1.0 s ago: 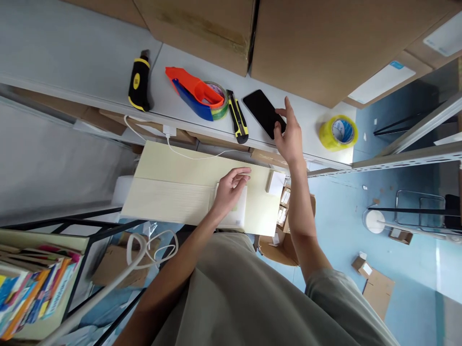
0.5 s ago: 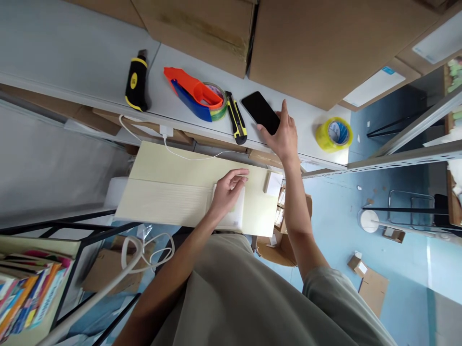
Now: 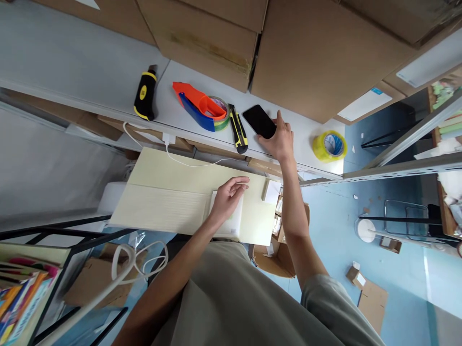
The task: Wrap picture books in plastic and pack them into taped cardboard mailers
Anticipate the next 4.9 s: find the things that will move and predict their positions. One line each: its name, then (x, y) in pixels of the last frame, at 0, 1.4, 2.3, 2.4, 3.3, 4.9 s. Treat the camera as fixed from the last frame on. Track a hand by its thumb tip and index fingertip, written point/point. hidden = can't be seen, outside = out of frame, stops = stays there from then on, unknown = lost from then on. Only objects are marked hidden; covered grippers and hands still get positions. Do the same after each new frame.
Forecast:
plastic-wrapped picture book: (230, 219) (230, 219) (217, 216) (205, 214) (141, 212) (157, 174)
left hand: (248, 185)/(247, 182) (201, 207)/(202, 205) (208, 209)/(206, 211) (195, 206)/(198, 211) unknown
right hand: (260, 136)/(275, 105) (247, 193)/(245, 188) (223, 216)/(237, 215) (215, 215)/(230, 213) (167, 212)/(177, 216) (169, 179)/(174, 179)

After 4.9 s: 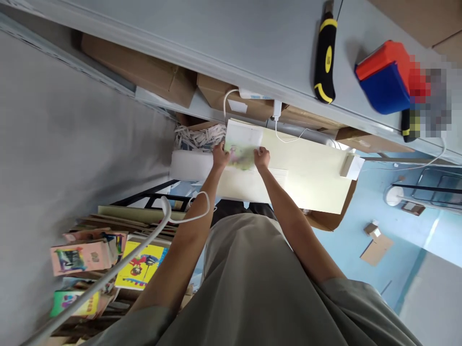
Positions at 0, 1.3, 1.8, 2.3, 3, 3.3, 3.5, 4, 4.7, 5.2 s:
cardboard mailer box with white label: hidden outside outside outside (221, 281) (297, 222) (316, 198) (323, 184) (325, 186) (331, 193)
right hand: (255, 150)/(256, 149) (226, 253)/(227, 242) outside/(157, 334) outside (290, 248)/(301, 224) (328, 215)/(329, 207) (341, 203)/(342, 200) (339, 200)/(331, 197) (355, 190)/(345, 193) (356, 171)/(350, 174)

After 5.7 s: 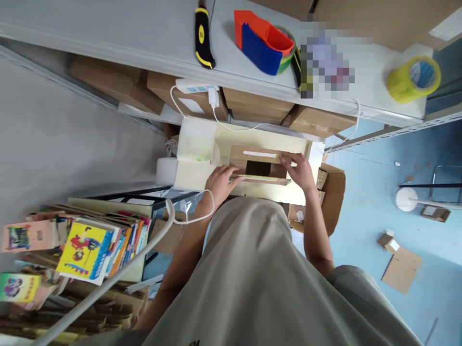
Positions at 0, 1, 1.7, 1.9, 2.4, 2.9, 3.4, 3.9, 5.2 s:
cardboard mailer box with white label: (260, 165) (260, 166) (259, 158) (258, 156) (257, 157) (249, 150) stops
orange and blue tape dispenser: (264, 43) (264, 43) (264, 43) (264, 43) (264, 43) (260, 41) (259, 130) (265, 153) (273, 148)
left hand: (242, 177)/(239, 171) (237, 158)/(239, 156) (236, 146)/(242, 151) unknown
right hand: (283, 157)/(282, 157) (287, 167)/(277, 163) (288, 151)/(272, 157) (281, 151)/(274, 154) (282, 149)/(287, 148) (250, 43)/(258, 41) (254, 148)/(255, 139) (258, 165)/(261, 159) (266, 150)/(286, 154)

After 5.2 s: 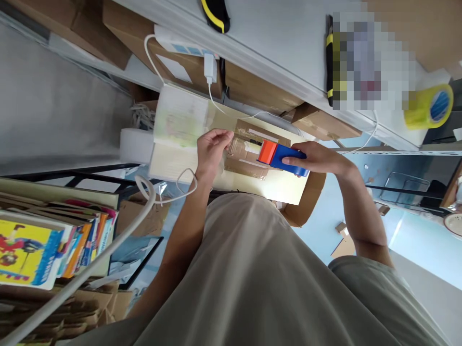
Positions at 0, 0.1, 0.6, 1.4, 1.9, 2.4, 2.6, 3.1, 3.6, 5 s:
cardboard mailer box with white label: (253, 151) (253, 151) (253, 151) (259, 160) (262, 156) (263, 156) (262, 156) (265, 162) (265, 162) (258, 152)
orange and blue tape dispenser: (284, 158) (284, 152) (267, 147) (265, 152) (307, 161) (303, 167) (296, 165) (317, 135) (291, 25) (296, 26)
left hand: (234, 130)/(227, 136) (233, 127)/(227, 132) (226, 126)/(220, 133) (248, 131)/(249, 128) (247, 131)/(248, 129) (249, 132)/(247, 129) (248, 131)/(247, 129) (276, 137)/(274, 113) (275, 101)/(277, 71) (221, 168)/(225, 160)
right hand: (279, 162)/(295, 165) (280, 155)/(295, 159) (261, 148)/(273, 152) (259, 154)/(262, 150) (298, 161)/(308, 168) (293, 169)/(305, 167) (291, 167)/(299, 166) (314, 146)/(325, 139) (291, 33)/outside (275, 182)/(272, 177)

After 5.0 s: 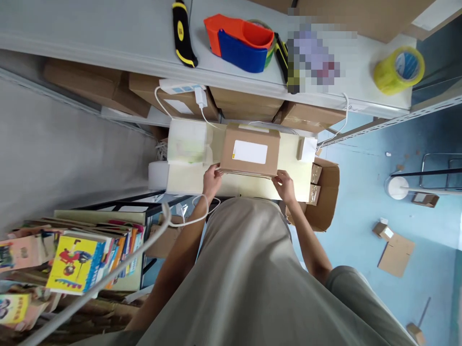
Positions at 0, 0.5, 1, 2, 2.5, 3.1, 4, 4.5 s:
plastic-wrapped picture book: (188, 141) (188, 141) (188, 141) (188, 141) (187, 141) (188, 142) (241, 133) (308, 129)
cardboard mailer box with white label: (250, 152) (246, 162) (245, 164) (244, 164) (240, 165) (240, 165) (240, 165) (247, 162)
left hand: (222, 173)/(224, 166) (223, 151)/(226, 149) (223, 167)/(221, 169) (209, 165)/(206, 163) (202, 156)/(191, 148) (201, 155)/(201, 150) (233, 160)/(236, 158) (240, 166)/(225, 145)
right hand: (273, 177)/(270, 174) (274, 158)/(267, 160) (276, 165)/(269, 168) (280, 164)/(283, 173) (276, 161)/(279, 159) (265, 164)/(267, 165) (239, 140)/(239, 133) (308, 153)/(303, 155)

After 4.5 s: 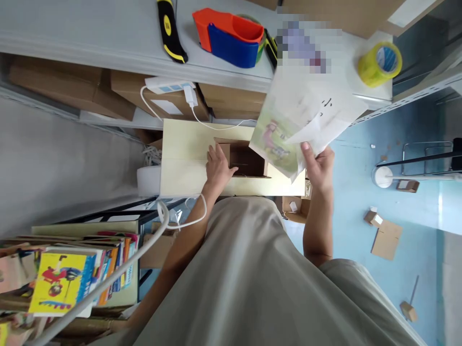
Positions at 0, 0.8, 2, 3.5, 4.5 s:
plastic-wrapped picture book: (303, 120) (251, 160) (234, 157) (243, 157) (243, 157)
left hand: (236, 164)/(219, 143) (217, 161)/(213, 153) (217, 163)/(215, 155) (242, 176)/(235, 154) (239, 164)/(229, 149)
right hand: (305, 143)/(299, 146) (251, 161)/(253, 158) (245, 162)/(244, 154) (253, 178)/(253, 165) (257, 163)/(263, 148)

